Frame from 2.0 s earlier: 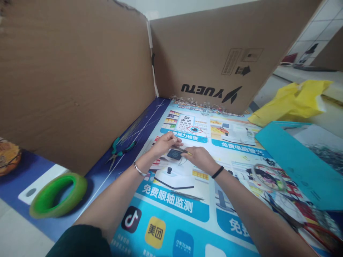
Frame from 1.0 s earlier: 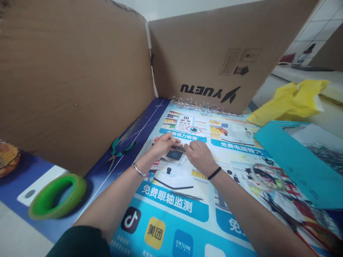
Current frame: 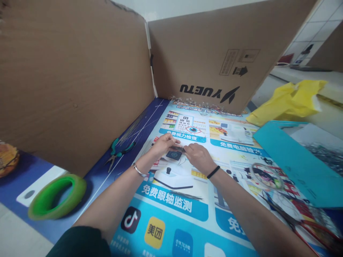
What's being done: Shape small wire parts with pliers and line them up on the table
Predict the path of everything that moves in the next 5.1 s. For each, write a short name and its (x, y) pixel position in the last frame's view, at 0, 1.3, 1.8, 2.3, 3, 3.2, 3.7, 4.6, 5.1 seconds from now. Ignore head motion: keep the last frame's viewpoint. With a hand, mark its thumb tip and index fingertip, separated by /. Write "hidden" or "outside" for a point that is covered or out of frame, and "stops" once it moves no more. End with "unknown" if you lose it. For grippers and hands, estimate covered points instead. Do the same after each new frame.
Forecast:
small thin wire piece: (176, 145) (173, 141) (172, 143) (172, 143) (168, 136) (160, 132) (157, 136) (160, 136) (163, 137)
left hand: (179, 139)/(173, 141) (173, 136)/(169, 139) (173, 137)/(169, 139) (173, 137)/(169, 139) (167, 133)/(165, 136) (161, 131)/(159, 134) (157, 135)/(156, 137) (160, 136)/(158, 141) (162, 137)/(163, 140)

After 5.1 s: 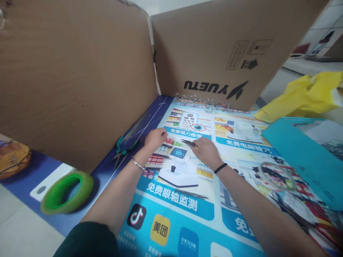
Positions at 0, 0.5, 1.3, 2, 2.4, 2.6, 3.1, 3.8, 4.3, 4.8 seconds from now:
small pliers with yellow handles: (191, 144) (193, 143) (193, 143) (193, 144) (194, 142) (192, 141) (194, 142) (199, 151) (198, 146) (193, 145)
small thin wire piece: hidden hidden (182, 150) (180, 150) (184, 145) (184, 145) (181, 144) (187, 148) (183, 142) (181, 139)
left hand: (166, 135)/(167, 138) (186, 155)/(185, 156) (179, 152)/(178, 154) (176, 150)/(176, 153) (179, 144)/(179, 146) (179, 144)/(179, 145) (178, 144)/(178, 146) (181, 148)/(181, 150) (180, 142)/(180, 143) (181, 139)/(180, 141)
right hand: (192, 147)/(193, 145) (193, 145)/(194, 145) (193, 146)/(194, 144) (193, 146)/(193, 144) (190, 144)/(191, 147) (189, 144)/(191, 149) (194, 144)/(194, 145) (201, 153)/(204, 155) (197, 149)/(200, 151) (192, 147)/(195, 151)

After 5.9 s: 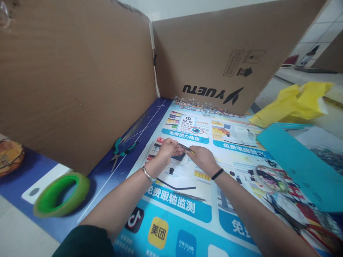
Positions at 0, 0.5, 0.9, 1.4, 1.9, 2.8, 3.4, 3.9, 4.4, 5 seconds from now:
right hand: (187, 151)/(190, 154) (188, 150)/(192, 149) (190, 149)/(192, 147) (191, 150)/(190, 147) (192, 149)/(190, 146) (192, 149)/(191, 148) (188, 154)/(190, 156) (190, 150)/(191, 148) (193, 149)/(190, 147) (191, 151)/(188, 148)

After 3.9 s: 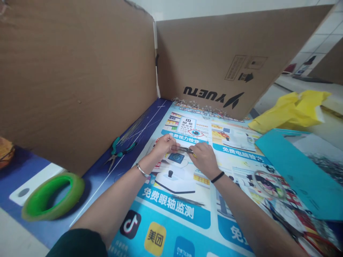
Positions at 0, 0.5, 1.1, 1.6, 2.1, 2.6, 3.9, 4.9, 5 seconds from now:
small thin wire piece: (177, 146) (179, 149) (178, 150) (178, 150) (178, 151) (178, 151) (177, 147) (168, 135) (167, 135)
left hand: (177, 141)/(175, 142) (180, 142)/(177, 143) (180, 144)/(179, 145) (181, 144)/(178, 145) (181, 145)/(179, 146) (180, 145)/(178, 146) (179, 143)/(178, 144) (169, 134)/(167, 137) (169, 135)/(167, 138)

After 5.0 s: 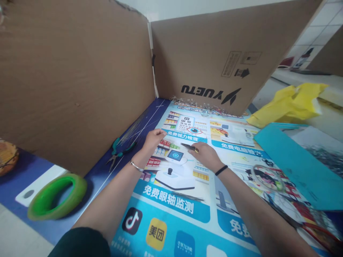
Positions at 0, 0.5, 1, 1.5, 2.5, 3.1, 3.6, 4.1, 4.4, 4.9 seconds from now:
small thin wire piece: hidden hidden (182, 156) (184, 152) (184, 145) (178, 145) stops
left hand: (167, 134)/(166, 136) (181, 147)/(180, 149) (180, 158)/(178, 159) (181, 153)/(181, 155) (182, 143)/(179, 145) (175, 139)/(172, 140) stops

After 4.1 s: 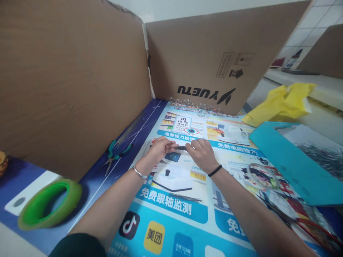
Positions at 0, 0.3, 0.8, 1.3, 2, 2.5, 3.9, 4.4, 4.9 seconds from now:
right hand: (190, 148)/(188, 147) (190, 148)/(187, 147) (190, 148)/(187, 147) (190, 148)/(187, 147) (189, 148)/(188, 149) (189, 148)/(188, 147) (186, 151)/(188, 151) (184, 152)/(185, 151) (186, 150)/(185, 147)

